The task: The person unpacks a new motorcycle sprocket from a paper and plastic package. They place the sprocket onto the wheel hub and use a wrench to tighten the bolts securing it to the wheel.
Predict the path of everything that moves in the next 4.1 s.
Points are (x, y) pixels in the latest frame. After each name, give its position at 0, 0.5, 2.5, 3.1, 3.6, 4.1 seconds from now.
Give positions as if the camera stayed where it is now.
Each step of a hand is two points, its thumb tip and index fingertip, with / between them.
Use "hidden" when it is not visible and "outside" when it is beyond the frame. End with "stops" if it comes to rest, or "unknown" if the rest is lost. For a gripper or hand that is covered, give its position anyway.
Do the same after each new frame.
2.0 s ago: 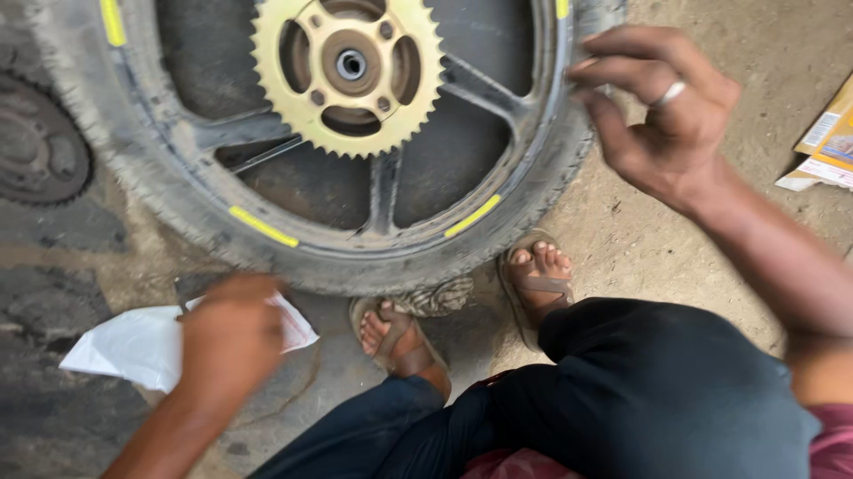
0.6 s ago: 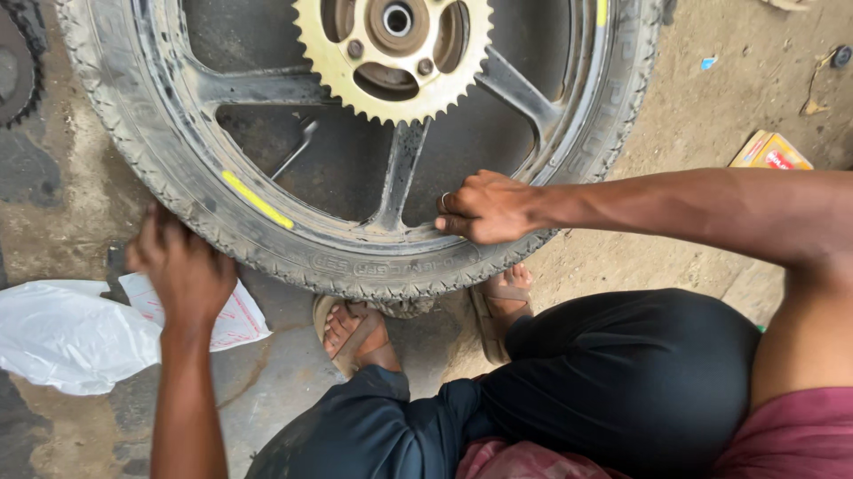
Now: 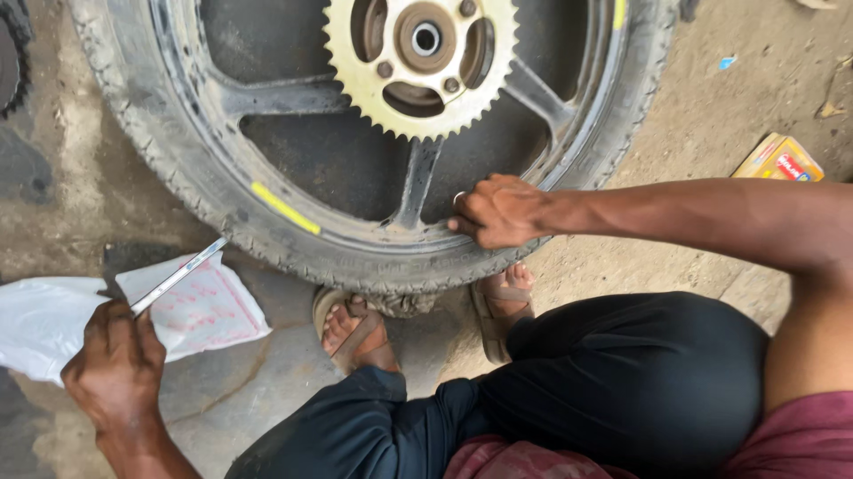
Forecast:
motorcycle wheel with gold sprocket: (425, 39) (426, 41) (423, 57) stops
silver ring wrench: (160, 289) hidden (114, 232) stops

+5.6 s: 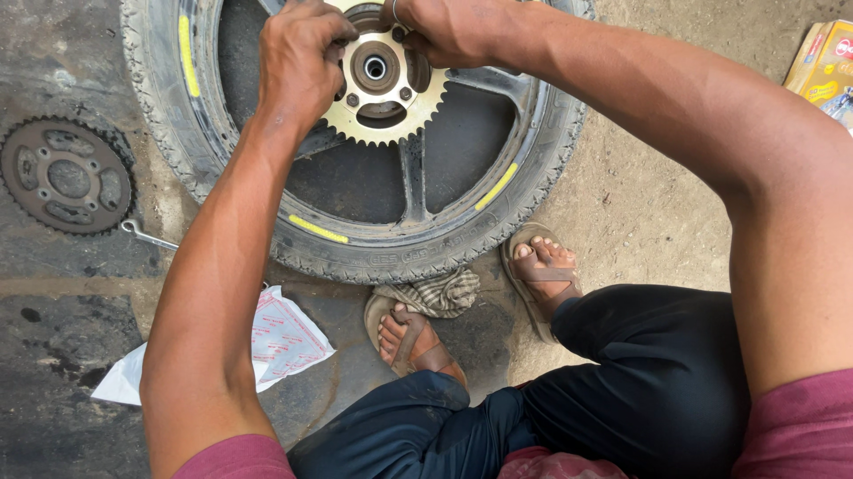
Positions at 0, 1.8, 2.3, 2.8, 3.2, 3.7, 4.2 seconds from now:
silver ring wrench: (173, 246) (173, 246) (173, 246) (173, 246) (196, 249) (168, 209) (457, 156)
left hand: (337, 42)/(351, 25) (344, 41)/(353, 13) (344, 40)/(343, 25) (288, 48)/(284, 29) (175, 231)/(155, 240) (206, 193)/(192, 201) (435, 136)/(437, 115)

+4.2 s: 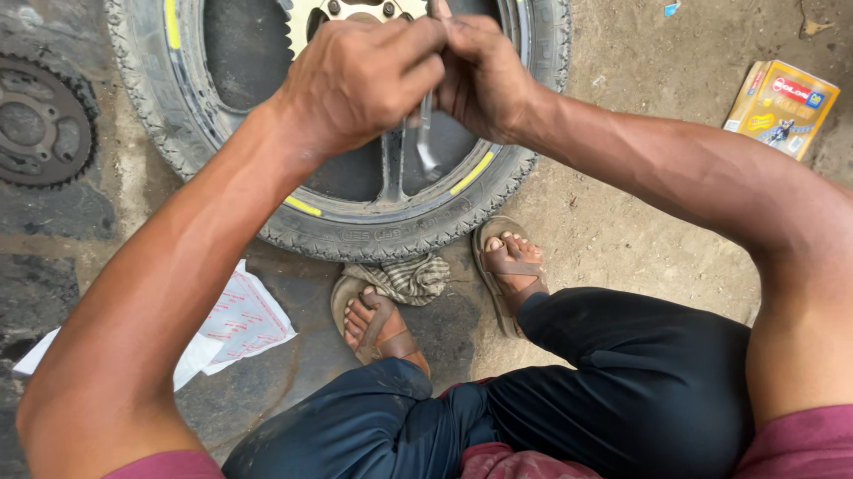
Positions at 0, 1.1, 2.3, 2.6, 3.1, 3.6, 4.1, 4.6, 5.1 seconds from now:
silver ring wrench: (426, 100) hidden (464, 59) (456, 32) (392, 153) (466, 61) (431, 14) (444, 119) (463, 77)
left hand: (408, 92)/(410, 65) (385, 78)/(381, 64) (368, 55)/(376, 27) (385, 81)/(384, 58) (373, 72)/(394, 54) (386, 86)/(387, 51) (391, 78)/(379, 63) (379, 72)/(388, 59) (381, 78)/(386, 55)

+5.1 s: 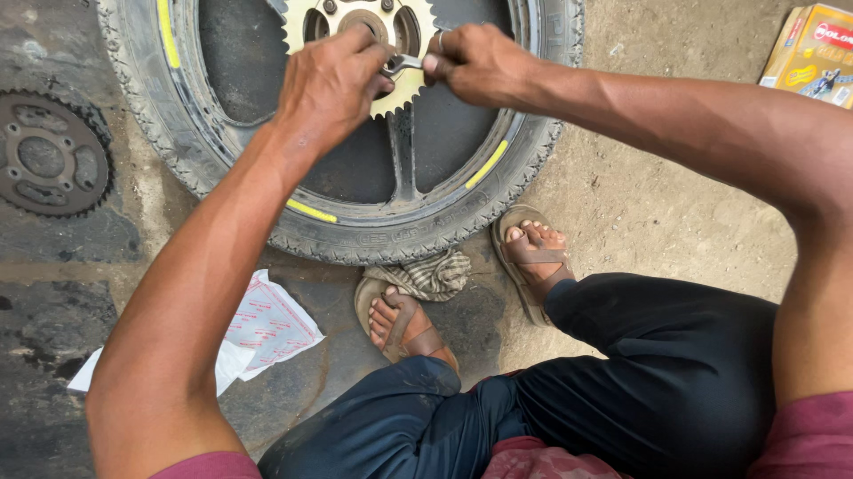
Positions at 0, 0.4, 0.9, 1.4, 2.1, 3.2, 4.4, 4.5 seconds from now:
silver ring wrench: (473, 69) (438, 9) (493, 51) (439, 114) (472, 17) (449, 13) (462, 23) (456, 15)
right hand: (423, 65)/(426, 74) (413, 37)/(414, 28) (421, 69)/(439, 61) (411, 100)/(414, 107) (420, 37)/(444, 28) (414, 26)/(427, 18) (428, 35)/(438, 30) (421, 33)/(430, 26)

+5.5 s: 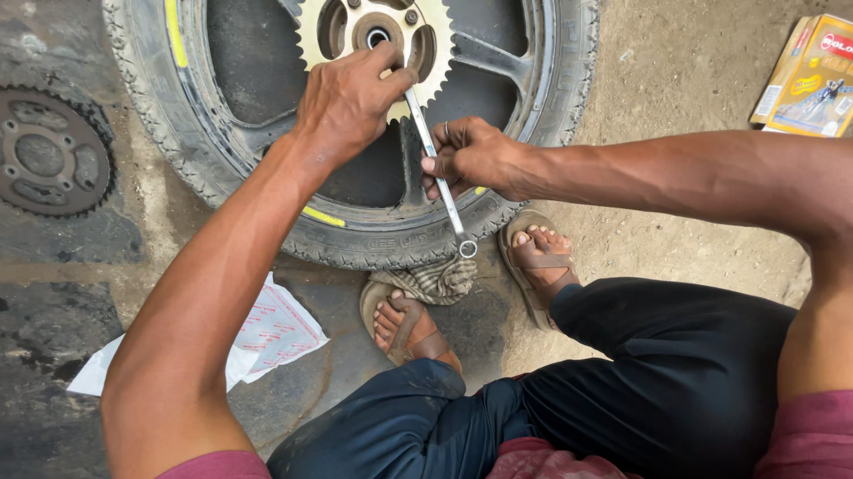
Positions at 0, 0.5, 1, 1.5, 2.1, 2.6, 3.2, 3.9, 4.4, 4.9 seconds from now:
silver ring wrench: (433, 160) (499, 56) (451, 19) (475, 31) (413, 170) (479, 91) hidden hidden (389, 139) (414, 90)
left hand: (390, 88)/(413, 78) (410, 85)/(400, 63) (412, 80)/(402, 62) (404, 86)/(401, 70) (382, 92)/(408, 82) (398, 81)/(394, 65) unknown
right hand: (428, 164)/(432, 169) (470, 61)/(478, 61) (427, 18)/(438, 18) (477, 41)/(480, 35) (412, 180)/(415, 180) (476, 103)/(472, 89) unknown

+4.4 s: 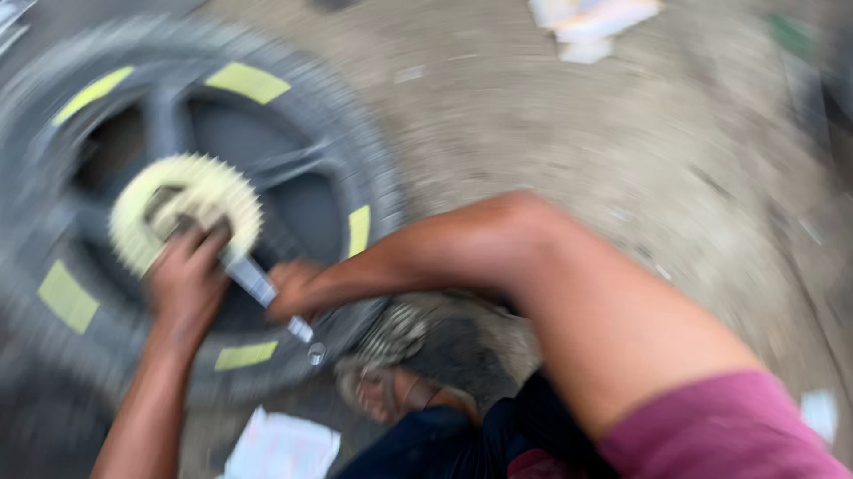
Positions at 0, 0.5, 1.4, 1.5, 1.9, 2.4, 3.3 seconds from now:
silver ring wrench: (269, 297) (252, 257) (202, 176) (215, 201) (265, 296) (259, 214) (283, 276)
left hand: (208, 258)/(216, 234) (161, 259)/(161, 248) (214, 238)/(200, 240) (214, 240)/(199, 240) (195, 260)/(210, 243) (203, 257)/(193, 247) (199, 263)/(209, 238)
right hand: (262, 320)/(278, 316) (272, 272)/(272, 263) (181, 164)/(191, 142) unknown

